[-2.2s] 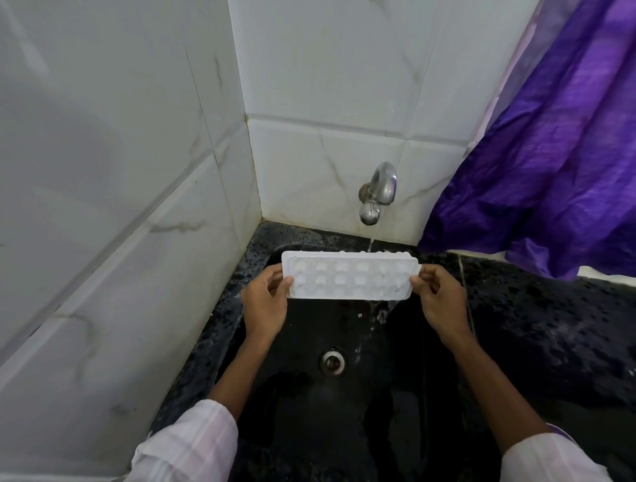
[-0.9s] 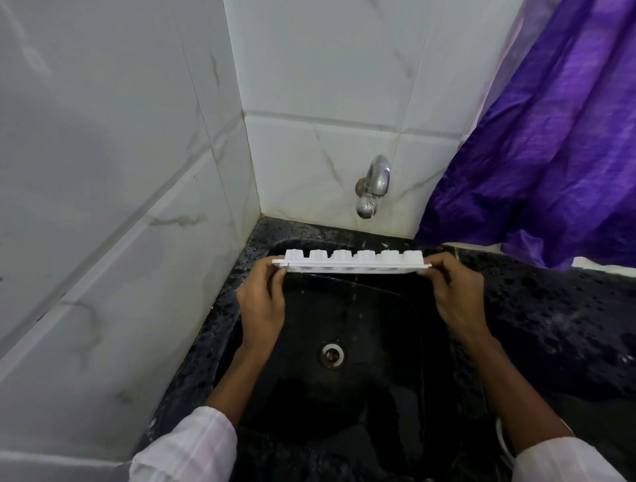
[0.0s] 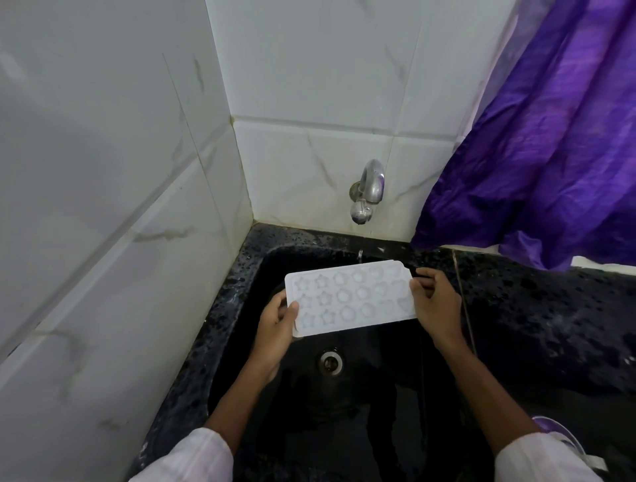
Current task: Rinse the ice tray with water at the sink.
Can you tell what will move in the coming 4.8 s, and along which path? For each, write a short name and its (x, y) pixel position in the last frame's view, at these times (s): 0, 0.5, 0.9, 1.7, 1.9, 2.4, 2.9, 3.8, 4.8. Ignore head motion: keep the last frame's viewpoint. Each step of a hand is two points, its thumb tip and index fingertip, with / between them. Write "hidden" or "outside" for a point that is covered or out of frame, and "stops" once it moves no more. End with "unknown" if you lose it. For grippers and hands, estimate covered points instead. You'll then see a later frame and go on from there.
white ice tray: (352, 297) (351, 274) (355, 274) (358, 275) (358, 276) (356, 272) (358, 271) (357, 268) (349, 256)
left hand: (294, 304)/(297, 290) (300, 280)/(303, 270) (302, 278)/(304, 267) (303, 278)/(307, 266) (303, 277)/(307, 266) (300, 276)/(304, 263) (303, 273)/(304, 262) (301, 273)/(303, 261) (298, 261)/(299, 250)
right hand: (414, 281)/(417, 271) (373, 263)/(370, 258) (364, 259)/(358, 255) (369, 259)/(361, 257) (370, 257)/(362, 259) (369, 254)/(356, 256) (372, 251)/(359, 251) (373, 255)/(366, 248) (367, 253)/(357, 250)

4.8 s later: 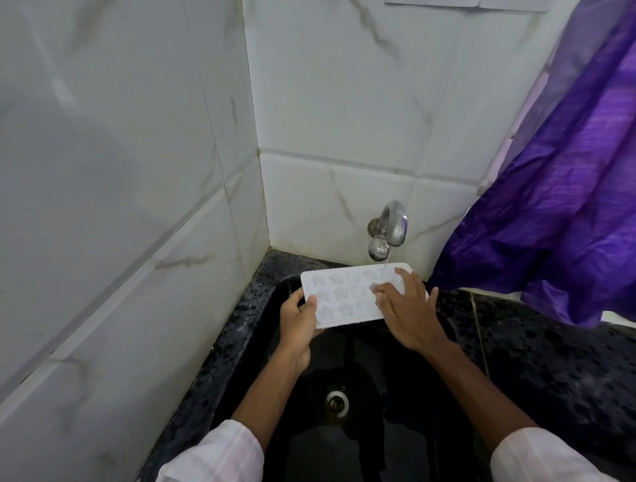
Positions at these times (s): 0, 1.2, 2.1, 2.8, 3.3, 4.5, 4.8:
white ice tray: (365, 294) (365, 295) (358, 291) (355, 291) (356, 292) (364, 316) (362, 321)
left hand: (313, 296)/(314, 285) (314, 296)/(313, 286) (308, 298)/(309, 289) (306, 300)/(306, 292) (306, 301)/(304, 292) (307, 315)/(311, 302) (305, 317)/(308, 305)
right hand: (384, 293)/(374, 288) (383, 293)/(375, 289) (389, 296)/(385, 289) (369, 308)/(372, 298) (366, 310)/(371, 301) (418, 302)/(422, 295) (418, 310)/(416, 301)

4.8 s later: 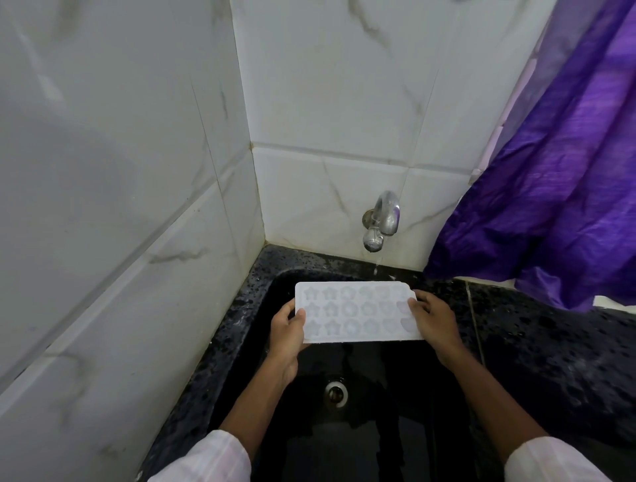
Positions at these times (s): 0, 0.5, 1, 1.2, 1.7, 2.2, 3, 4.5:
white ice tray: (358, 311) (346, 311) (338, 302) (341, 316) (363, 316) (357, 308) (364, 325) (369, 349)
left hand: (301, 309)/(305, 297) (289, 311)/(293, 300) (280, 304)/(287, 293) (282, 317)/(288, 307) (301, 318)/(303, 306) (286, 310)/(289, 302) (295, 327)/(298, 312) (304, 347)/(308, 340)
right hand: (413, 299)/(411, 291) (402, 300)/(399, 290) (396, 290)/(392, 279) (398, 303)/(396, 293) (425, 312)/(430, 303) (421, 318)/(428, 317) (428, 324)/(435, 319) (372, 234)/(367, 237)

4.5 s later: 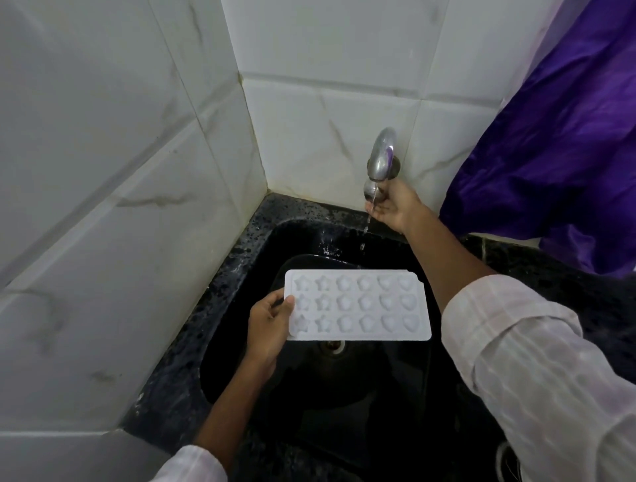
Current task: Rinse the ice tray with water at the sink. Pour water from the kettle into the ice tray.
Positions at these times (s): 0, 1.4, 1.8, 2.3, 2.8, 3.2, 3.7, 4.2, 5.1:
white ice tray: (356, 304) (469, 347) (551, 377) (556, 381) (565, 393) stops
small steel kettle: (517, 463) (517, 463) (517, 463) (517, 463) (517, 463) (517, 463) (533, 472) (540, 478) outside
left hand: (289, 298)/(295, 291) (379, 323)/(382, 309) (455, 349)/(460, 334) (472, 360)/(469, 344) (482, 371)/(480, 357) (471, 386)/(477, 379) outside/(518, 449) outside/(527, 451) (477, 385)/(484, 380)
right hand: (374, 182)/(370, 186) (577, 369)/(570, 350) outside outside outside outside outside outside outside

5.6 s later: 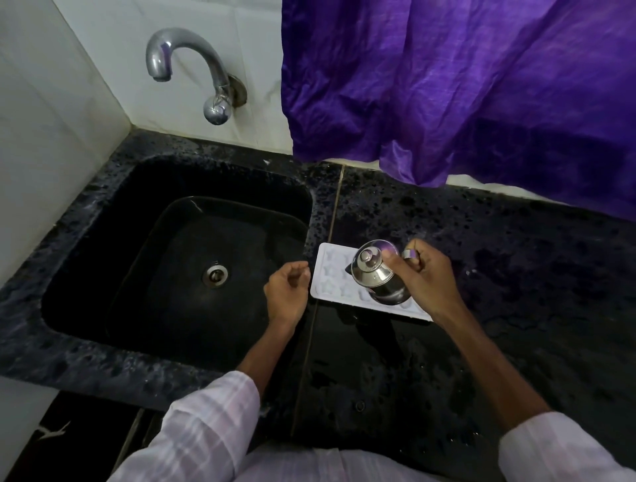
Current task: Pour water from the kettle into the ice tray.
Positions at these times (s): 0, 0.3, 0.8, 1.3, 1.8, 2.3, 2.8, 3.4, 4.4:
small steel kettle: (382, 271) (373, 270) (364, 272) (366, 270) (369, 264) (369, 255) (369, 248) (370, 239) (385, 246)
right hand: (385, 252)/(416, 268) (373, 253)/(405, 266) (359, 258)/(391, 266) (360, 256)/(391, 264) (363, 250)/(395, 258) (364, 241)/(395, 249) (363, 232)/(393, 241) (365, 225)/(394, 234) (381, 229)/(409, 239)

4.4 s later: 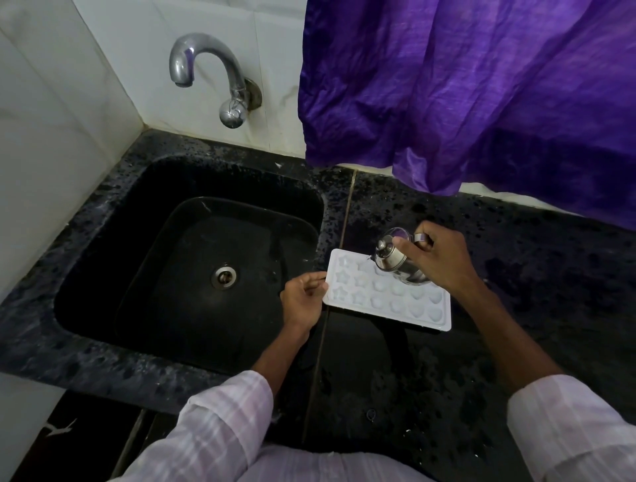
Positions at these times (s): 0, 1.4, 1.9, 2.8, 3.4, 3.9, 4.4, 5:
small steel kettle: (400, 255) (406, 284) (408, 294) (421, 298) (425, 297) (427, 295) (426, 280) (425, 271)
right hand: (397, 239)/(425, 250) (403, 269)/(435, 282) (403, 279)/(438, 292) (416, 283)/(451, 298) (421, 284)/(456, 298) (422, 280)/(458, 294) (419, 266)/(451, 278) (418, 256)/(447, 267)

